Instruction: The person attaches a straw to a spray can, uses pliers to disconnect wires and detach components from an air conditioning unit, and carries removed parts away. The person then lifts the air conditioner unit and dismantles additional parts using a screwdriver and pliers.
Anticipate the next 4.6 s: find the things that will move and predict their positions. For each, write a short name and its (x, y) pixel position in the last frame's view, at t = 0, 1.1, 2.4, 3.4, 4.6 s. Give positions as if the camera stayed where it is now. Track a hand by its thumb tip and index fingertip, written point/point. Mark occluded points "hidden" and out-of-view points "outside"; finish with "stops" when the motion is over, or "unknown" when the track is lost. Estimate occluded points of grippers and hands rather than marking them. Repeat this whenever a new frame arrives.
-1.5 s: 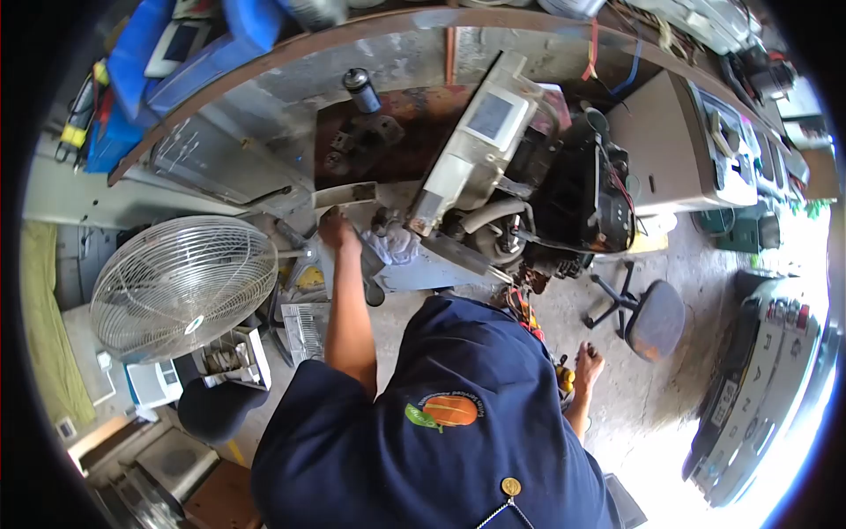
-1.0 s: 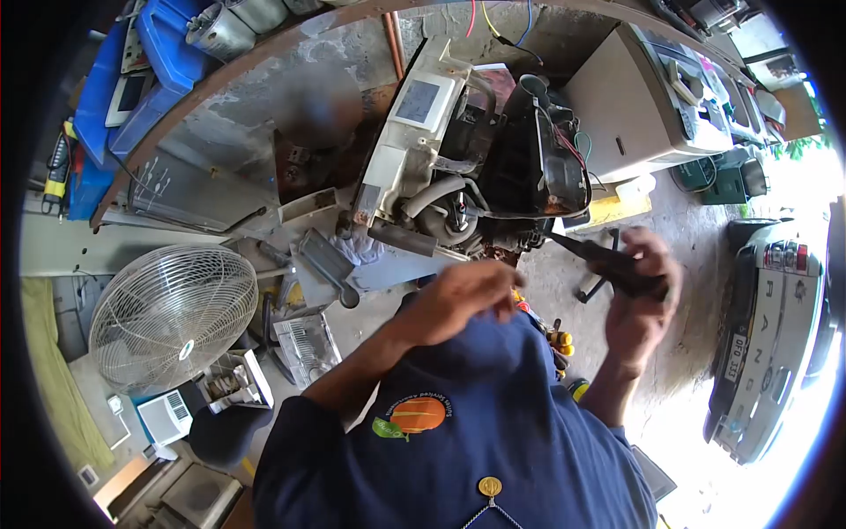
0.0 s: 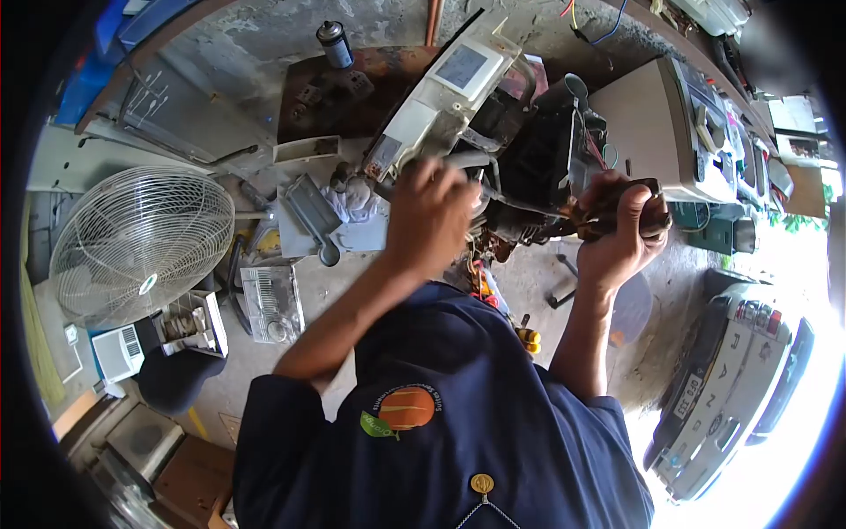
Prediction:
dark metal pliers: (608, 214) (493, 183) (500, 199) (539, 164) (489, 224)
left hand: (473, 206)/(479, 196) (465, 178)/(494, 164) (458, 149)/(509, 163) (477, 186)/(473, 182) (460, 184)/(471, 181)
right hand: (635, 189)/(618, 204) (519, 184)/(498, 203) (471, 198)/(468, 202) (572, 110)/(558, 152) (509, 215)/(472, 207)

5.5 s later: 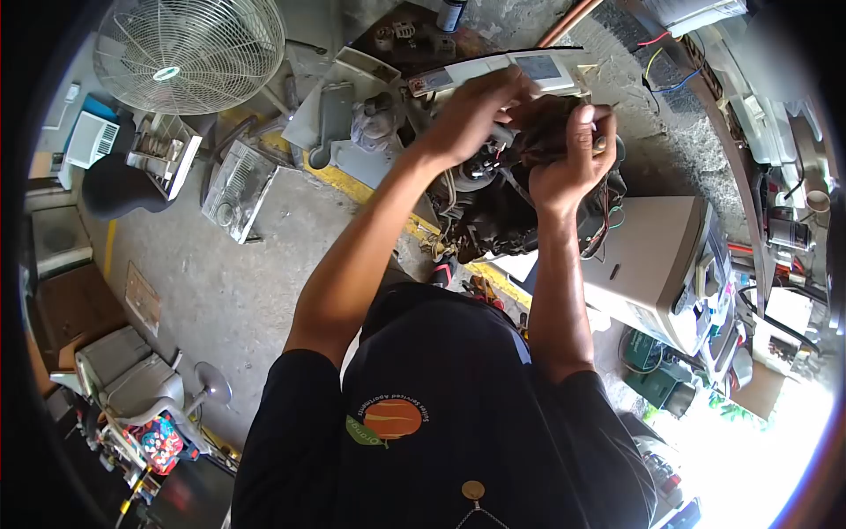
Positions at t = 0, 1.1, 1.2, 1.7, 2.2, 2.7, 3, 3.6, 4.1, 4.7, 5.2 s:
dark metal pliers: (545, 138) (526, 150) (512, 144) (568, 141) (635, 389) (546, 400) hidden hidden hidden hidden hidden
electrical control box with capacitor and power cord: (598, 214) (598, 214) (598, 214) (598, 214) (598, 214) (598, 214) (598, 214) (570, 205) (586, 234) (615, 339) (408, 416)
left hand: (527, 87)/(543, 106) (499, 126)/(517, 130) (510, 105)/(532, 121) (556, 87)/(565, 128) (508, 200)/(518, 182) (514, 215)/(499, 206) (487, 241)/(478, 232) (527, 315)/(526, 296) (506, 303)/(511, 282) (518, 340)/(507, 334) (301, 427)/(287, 413)
right hand: (593, 110)/(552, 126) (550, 139)/(518, 145) (545, 134)/(512, 140) (610, 145)/(581, 142) (663, 385)/(657, 368) (570, 404)/(560, 396) (543, 388)/(538, 376) (579, 169)/(620, 167) (612, 221)/(649, 219) (630, 355)/(667, 344) (422, 403)/(473, 375)

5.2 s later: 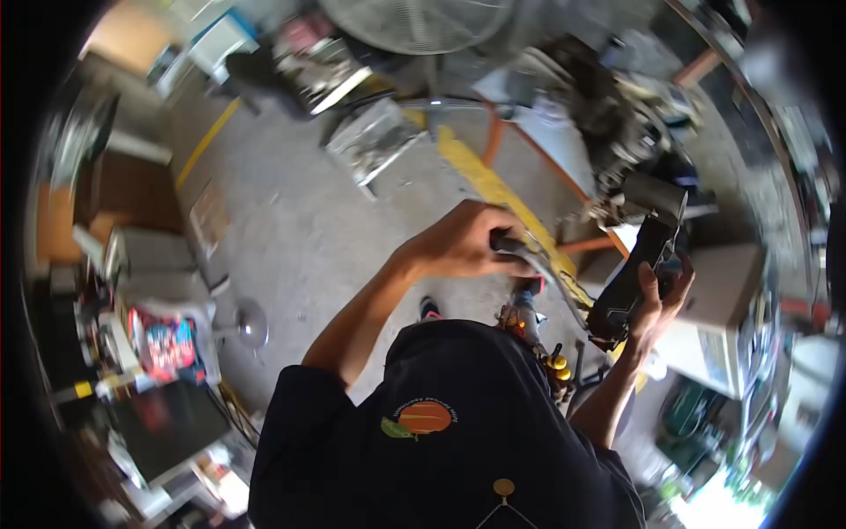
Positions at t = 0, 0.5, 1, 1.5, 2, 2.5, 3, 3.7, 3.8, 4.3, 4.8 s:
electrical control box with capacitor and power cord: (637, 264) (388, 146) (237, 89) (164, 109) (187, 56) outside outside outside outside outside outside
left hand: (524, 268)/(509, 252) (296, 163)/(285, 157) (198, 203)/(195, 205) (175, 194)/(175, 195) (154, 75)/(155, 77) outside outside outside outside outside outside
right hand: (643, 261)/(675, 245) (412, 129)/(442, 106) (225, 88)/(241, 67) (151, 102)/(156, 85) (190, 64)/(198, 52) outside outside outside outside outside outside

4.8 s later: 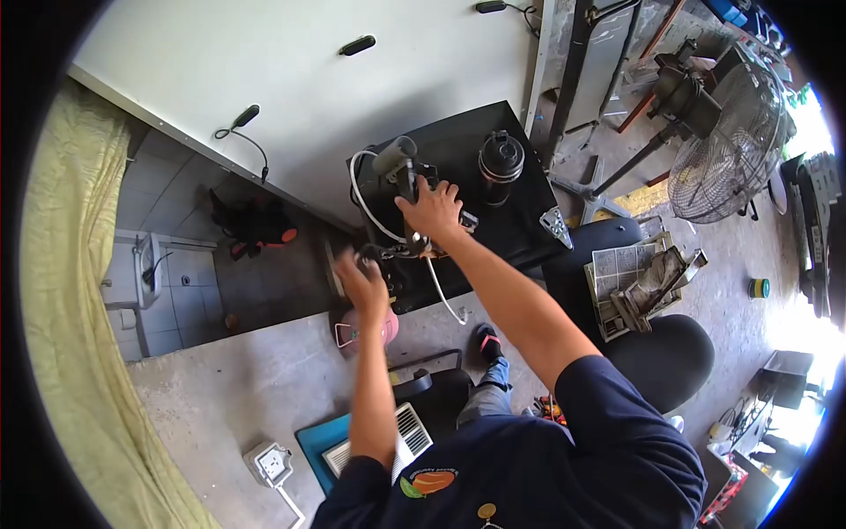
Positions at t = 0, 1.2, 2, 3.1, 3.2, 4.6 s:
electrical control box with capacitor and power cord: (414, 201) (437, 213) (437, 213) hidden hidden hidden
left hand: (373, 265)/(355, 247) (565, 431)/(558, 422) (733, 287)/(730, 284) (742, 143)/(735, 145) (744, 146)/(737, 147) (749, 147)/(744, 147)
right hand: (402, 203)/(423, 179) (648, 450)/(647, 447) (736, 393)/(736, 389) (781, 188)/(777, 190) (779, 179)/(776, 180) (721, 75)/(718, 79)

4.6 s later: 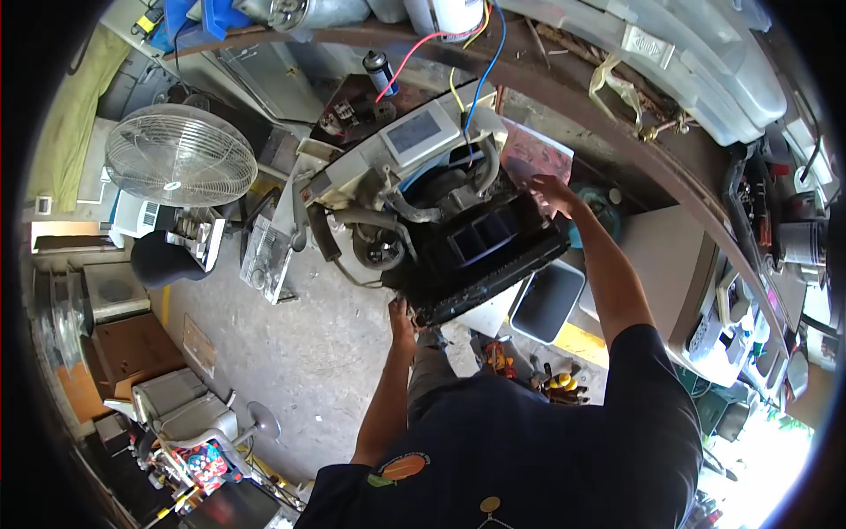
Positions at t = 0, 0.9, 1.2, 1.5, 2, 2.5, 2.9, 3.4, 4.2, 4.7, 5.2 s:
opened window air conditioner unit: (443, 212) (434, 214) (423, 210) (428, 207) (460, 237) (468, 315) (501, 303) (575, 339) stops
left hand: (400, 298)/(409, 294) (406, 302)/(425, 306) (406, 298)/(423, 301) (402, 290)/(420, 281) (385, 295)/(399, 291) (390, 287)/(404, 288) (443, 282)/(449, 281) (507, 328)/(500, 321) (494, 307)/(487, 306) (455, 259)/(459, 254) (418, 264)/(421, 260)
right hand: (527, 177)/(520, 182) (516, 112)/(514, 107) (488, 136)/(487, 140) (502, 119)/(486, 131) (523, 194)/(496, 211) (539, 379)/(488, 357) (545, 358)/(511, 343) (632, 382)/(615, 374) (546, 435)/(550, 432) (429, 425)/(417, 414) (423, 446)/(429, 443)

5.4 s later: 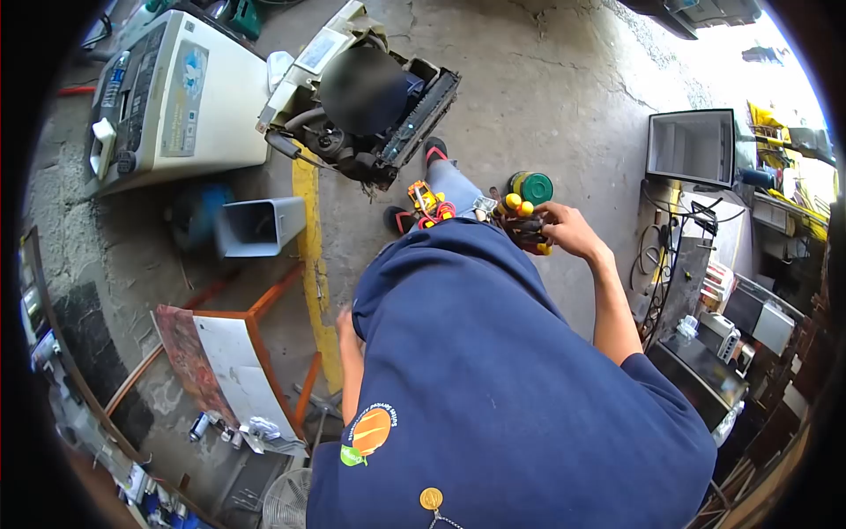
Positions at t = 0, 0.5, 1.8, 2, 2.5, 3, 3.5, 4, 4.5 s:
dark metal pliers: hidden hidden hidden (570, 282) (653, 113) (497, 77) (501, 115) (500, 133) (499, 141)
yellow and black screwdriver: hidden hidden (295, 135) (306, 116) (365, 16) (333, 27) (361, 34) (373, 52) (364, 53)
left hand: (347, 297)/(345, 293) (324, 306)/(316, 298) (294, 119)/(298, 121) (303, 98)/(306, 99) (364, 4)/(364, 5) (315, 22)/(317, 26) (355, 27)/(354, 31) (375, 44)/(365, 46) (372, 45)/(355, 52)
right hand: (551, 229)/(539, 216) (520, 198)/(511, 184) (547, 267)/(549, 277) (599, 276)/(599, 289) (634, 134)/(628, 105) (506, 88)/(505, 88) (510, 129)/(511, 129) (509, 148)/(511, 151) (510, 155)/(510, 158)

